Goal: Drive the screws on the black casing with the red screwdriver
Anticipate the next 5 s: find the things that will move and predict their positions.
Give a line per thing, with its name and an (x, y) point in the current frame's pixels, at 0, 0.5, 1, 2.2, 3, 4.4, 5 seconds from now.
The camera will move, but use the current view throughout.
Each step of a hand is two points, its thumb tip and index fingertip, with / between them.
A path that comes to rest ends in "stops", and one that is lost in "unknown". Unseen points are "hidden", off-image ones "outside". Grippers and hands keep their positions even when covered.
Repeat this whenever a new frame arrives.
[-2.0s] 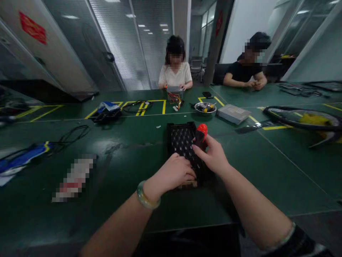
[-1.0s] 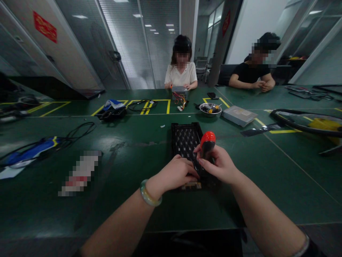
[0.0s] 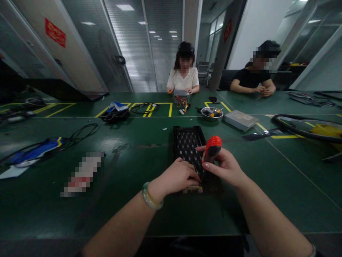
right hand: (204, 165)/(199, 151) (203, 168)/(200, 158) (204, 166)/(202, 160) (203, 169)/(198, 155) (204, 169)/(203, 158) (205, 168)/(198, 157) (203, 168)/(198, 159)

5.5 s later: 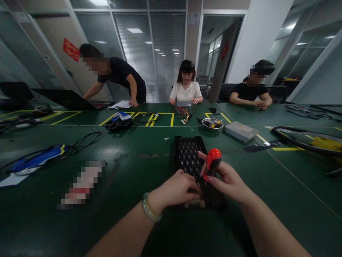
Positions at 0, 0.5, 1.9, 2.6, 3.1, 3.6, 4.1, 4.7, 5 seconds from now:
red and black screwdriver: (211, 165) (215, 162) (216, 167) (215, 165) (216, 158) (238, 149) (243, 153) (238, 153) (237, 153)
left hand: (200, 198)/(202, 197) (199, 195)/(203, 194) (180, 161)/(184, 160) (181, 162)/(184, 160) (181, 162)/(184, 160) (189, 173)/(192, 170) (195, 178)/(200, 173) (194, 175)/(195, 177) (193, 173)/(193, 174)
right hand: (208, 178)/(205, 175) (211, 177)/(207, 173) (208, 179)/(205, 177) (209, 177)/(205, 165) (211, 162)/(207, 153) (233, 145)/(235, 146) (228, 146)/(233, 149) (223, 149)/(228, 150) (223, 148)/(229, 150)

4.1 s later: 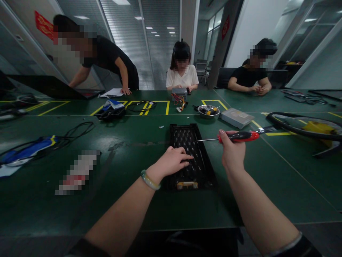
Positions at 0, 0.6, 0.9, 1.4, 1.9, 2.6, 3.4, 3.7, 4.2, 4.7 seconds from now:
red and black screwdriver: (235, 137) (231, 137) (230, 138) (226, 140) (226, 139) (208, 159) (203, 167) (205, 167) (206, 169) (229, 139)
left hand: (189, 163)/(194, 158) (188, 160)/(189, 162) (187, 158)/(187, 160) (182, 153)/(183, 152) (178, 147)/(181, 148) (188, 153)/(183, 143) (191, 162)/(189, 149) (190, 159)/(191, 153) (189, 161)/(191, 158) (197, 175)/(198, 173)
right hand: (221, 131)/(227, 133) (216, 133)/(222, 135) (216, 133)/(222, 134) (217, 133)/(220, 137) (217, 132)/(219, 137) (197, 153)/(193, 149) (195, 162)/(190, 160) (197, 159)/(190, 156) (196, 160)/(191, 158) (215, 135)/(216, 138)

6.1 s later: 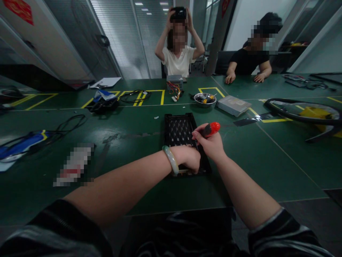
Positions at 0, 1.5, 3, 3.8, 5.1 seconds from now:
red and black screwdriver: (207, 131) (188, 122) (186, 122) stops
left hand: (196, 173)/(194, 171) (169, 132)/(172, 133) stops
right hand: (193, 133)/(195, 133) (195, 151)/(195, 151) (197, 174)/(198, 173) (196, 174)/(197, 171) (196, 174)/(197, 169)

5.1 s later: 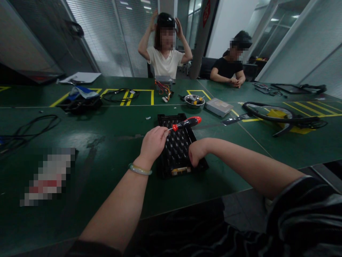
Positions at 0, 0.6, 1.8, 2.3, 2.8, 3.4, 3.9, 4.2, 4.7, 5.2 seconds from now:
red and black screwdriver: (184, 124) (184, 124) (185, 125) (184, 125) (184, 124) (184, 125) (184, 125) (184, 126) (184, 126) (184, 133)
left hand: (168, 132)/(168, 134) (168, 132)/(169, 134) (168, 132)/(168, 134) (168, 132)/(169, 135) (167, 132)/(168, 134) (168, 132)/(169, 134) (167, 132)/(168, 134) (168, 132)/(169, 135) (168, 133)/(170, 136) (171, 138)/(172, 142)

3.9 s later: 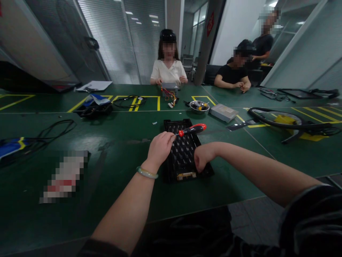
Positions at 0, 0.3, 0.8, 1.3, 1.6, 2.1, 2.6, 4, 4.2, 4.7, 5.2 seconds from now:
red and black screwdriver: (190, 130) (190, 131) (190, 132) (190, 138) (190, 138) (190, 140) (189, 141) (189, 140) (189, 140) (186, 141) (183, 145)
left hand: (174, 137)/(175, 139) (174, 137)/(175, 140) (175, 138)/(177, 141) (177, 142)/(178, 146) (177, 142)/(178, 146) (177, 143)/(177, 146) (176, 143)/(177, 146) (177, 144)/(177, 146) (177, 144)/(178, 146) (174, 142)/(175, 143) (170, 143)/(171, 145)
right hand: (200, 174)/(200, 171) (204, 178)/(202, 174) (204, 179)/(203, 174) (205, 178)/(203, 173) (203, 179)/(202, 173) (202, 178)/(202, 174) (201, 178)/(200, 173) (203, 178)/(200, 173) (203, 179)/(200, 173) (203, 176)/(205, 173) (208, 174)/(207, 171)

